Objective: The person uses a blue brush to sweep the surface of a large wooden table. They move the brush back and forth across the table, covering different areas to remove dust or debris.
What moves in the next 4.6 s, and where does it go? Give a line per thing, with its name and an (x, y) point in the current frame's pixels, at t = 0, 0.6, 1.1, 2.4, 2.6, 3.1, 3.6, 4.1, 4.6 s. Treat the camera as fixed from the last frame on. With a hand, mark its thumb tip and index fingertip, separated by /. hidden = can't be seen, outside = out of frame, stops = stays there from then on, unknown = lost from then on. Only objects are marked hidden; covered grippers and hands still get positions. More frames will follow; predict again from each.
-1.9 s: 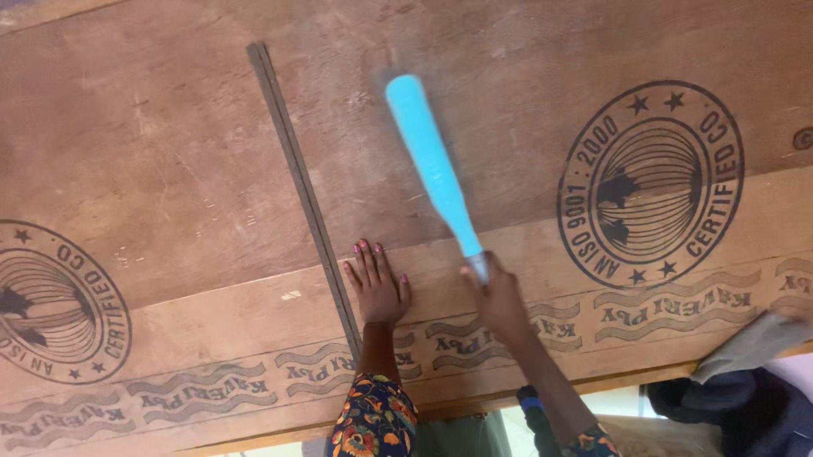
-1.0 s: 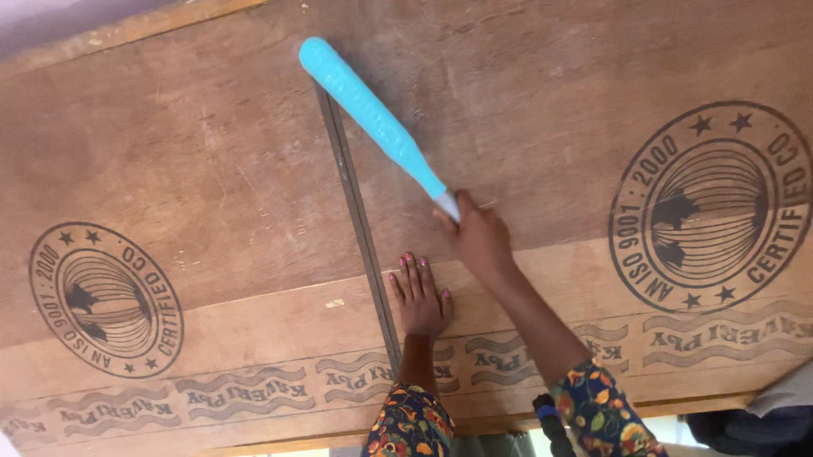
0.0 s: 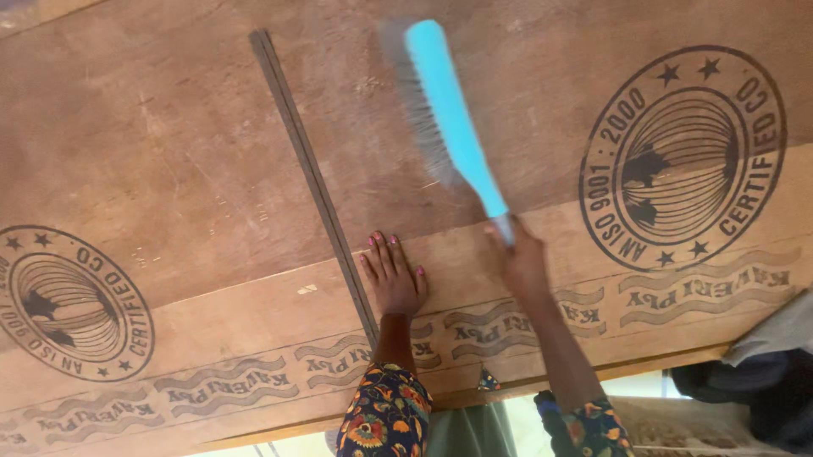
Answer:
blue hand brush with grey bristles: (455, 127) (401, 206) (738, 200) (673, 339) (780, 307) (493, 275) outside outside outside
small floral fabric scrap: (488, 380) (488, 380) (488, 380) (638, 355) (659, 351) (533, 352) stops
right hand: (492, 232)/(505, 227) (452, 298)/(466, 292) (660, 294)/(654, 303) (645, 422)/(648, 431) (696, 376)/(691, 384) (531, 357)/(532, 349) (788, 350)/(772, 354) (761, 127)/(778, 129) (716, 33)/(731, 18)

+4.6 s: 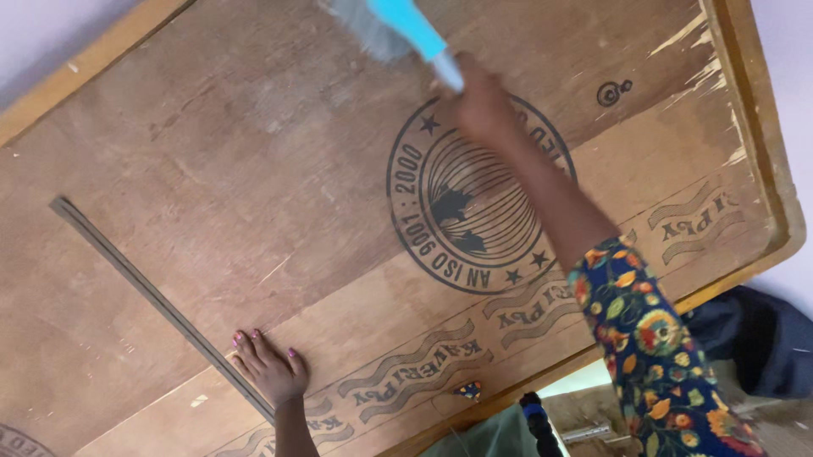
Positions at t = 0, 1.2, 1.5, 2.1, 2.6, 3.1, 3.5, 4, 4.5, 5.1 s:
blue hand brush with grey bristles: (400, 22) (327, 148) (224, 242) (668, 285) (108, 268) (483, 68) (736, 224) (454, 23) (138, 206) (618, 234)
right hand: (437, 89)/(450, 70) (351, 259)/(364, 240) (300, 319)/(309, 307) (580, 326)/(591, 332) (220, 333)/(224, 312) (483, 133)/(480, 140) (666, 277)/(666, 287) (455, 99)/(466, 80) (246, 293)/(248, 263) (559, 319)/(563, 319)

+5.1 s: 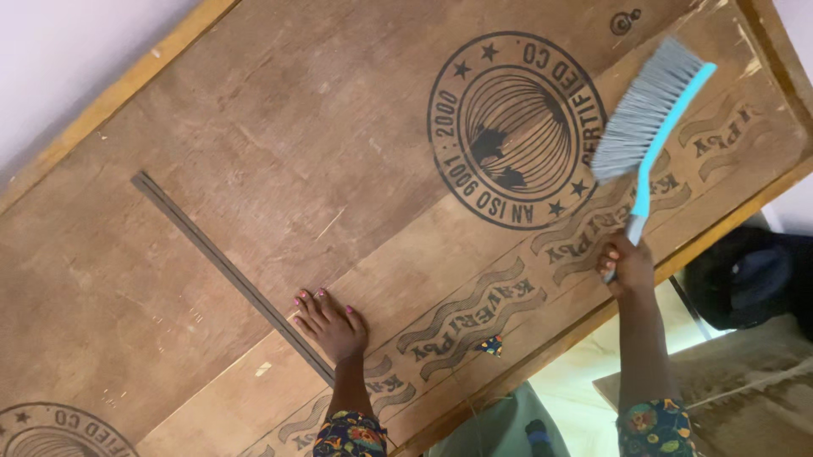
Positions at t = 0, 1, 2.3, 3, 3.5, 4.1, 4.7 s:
blue hand brush with grey bristles: (650, 137) (417, 162) (570, 81) (286, 68) (672, 45) (457, 167) (627, 157)
right hand: (607, 234)/(611, 234) (481, 253)/(478, 252) (523, 188)/(553, 163) (352, 149)/(349, 107) (644, 110)/(671, 97) (457, 280)/(468, 256) (601, 251)/(624, 239)

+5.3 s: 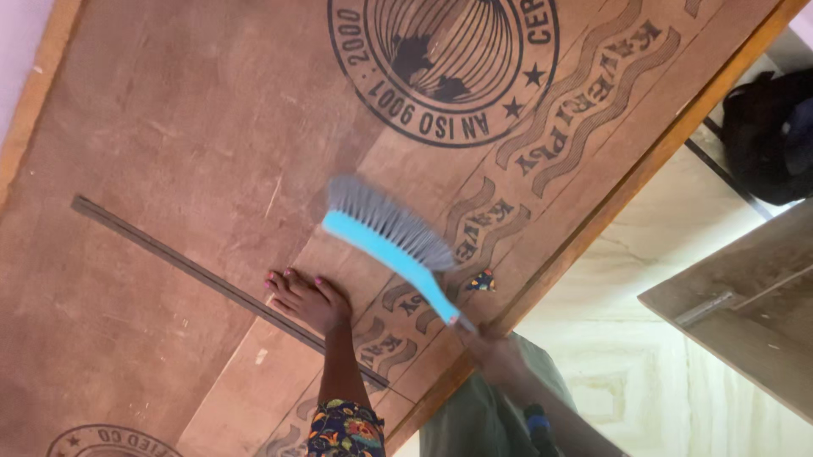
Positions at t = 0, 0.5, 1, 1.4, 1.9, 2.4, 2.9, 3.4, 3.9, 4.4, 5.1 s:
blue hand brush with grey bristles: (394, 250) (631, 127) (427, 336) (565, 212) (722, 137) (606, 194) (596, 275) (606, 297) (436, 271) (402, 305) (375, 338)
grey cloth: hidden hidden hidden (650, 104) (650, 104) (624, 157) (570, 281) hidden hidden hidden hidden
left hand: (316, 277)/(285, 270) (328, 285)/(292, 274) (387, 337)/(359, 324) (423, 337)/(381, 332) (573, 250)/(541, 210) (568, 244)/(541, 206) (563, 290)/(551, 256) (452, 405)/(442, 392) (395, 441)/(387, 435) (399, 445)/(380, 438) outside
right hand: (479, 340)/(461, 319) (641, 250)/(667, 225) (516, 417)/(503, 390) (628, 310)/(637, 276) (692, 201)/(722, 180) (613, 238)/(611, 215) (611, 305)/(618, 292) (577, 303)/(605, 296) (457, 330)/(470, 327) (441, 345)/(455, 339) (432, 350)/(443, 335)

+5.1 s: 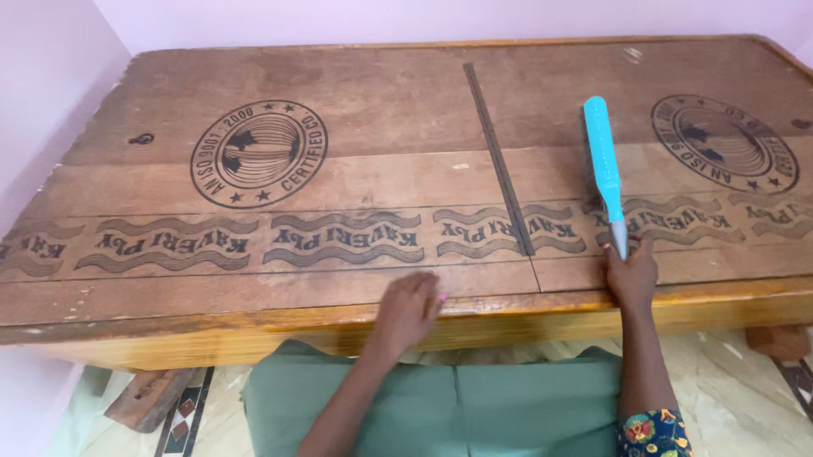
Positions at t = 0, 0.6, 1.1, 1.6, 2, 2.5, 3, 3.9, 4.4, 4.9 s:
blue hand brush with grey bristles: (603, 168) (383, 205) (510, 166) (551, 174) (421, 198) (558, 155) (475, 191) (532, 155) (400, 194) (407, 174)
left hand: (438, 294)/(430, 273) (346, 260)/(316, 233) (346, 255)/(315, 230) (340, 257)/(314, 231) (341, 256)/(314, 232) (343, 257)/(316, 231) (343, 256)/(316, 229) (349, 256)/(327, 228) (348, 256)/(325, 231) (414, 236)/(419, 231)
right hand: (605, 244)/(628, 236) (469, 243)/(459, 208) (537, 236)/(551, 210) (586, 245)/(597, 211) (486, 266)/(485, 233) (566, 229)/(583, 195) (540, 254)/(543, 229) (544, 230)/(556, 197) (471, 253)/(472, 231) (431, 246)/(440, 217)

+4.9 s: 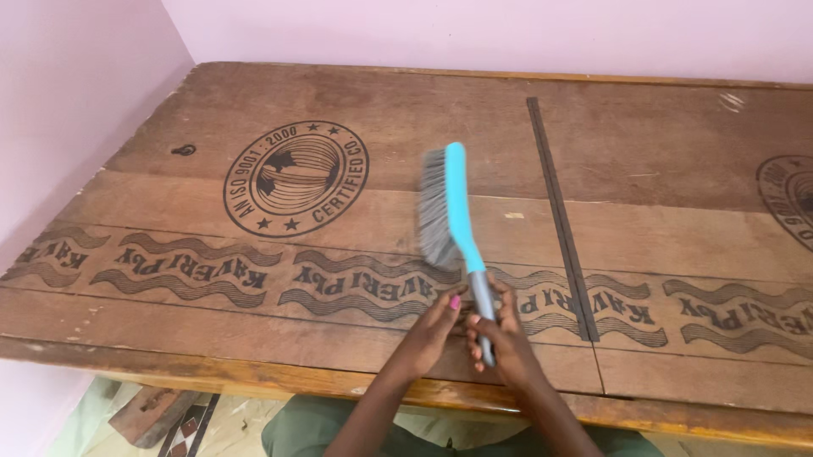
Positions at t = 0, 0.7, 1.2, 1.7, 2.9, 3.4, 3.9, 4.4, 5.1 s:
blue hand brush with grey bristles: (455, 226) (270, 217) (414, 232) (315, 227) (446, 243) (288, 246) (390, 245) (383, 230) (376, 209)
left hand: (454, 301)/(460, 291) (287, 260)/(299, 258) (382, 274)/(401, 278) (322, 272)/(329, 272) (432, 295)/(434, 282) (265, 297)/(286, 298) (389, 297)/(389, 285) (345, 270)/(368, 272) (379, 251)/(383, 250)
right hand: (474, 316)/(488, 280) (476, 311)/(475, 307) (471, 330)/(484, 337) (467, 328)/(480, 332) (487, 308)/(527, 270) (491, 297)/(534, 260) (496, 293)/(536, 259) (513, 293)/(556, 255) (484, 308)/(511, 267)

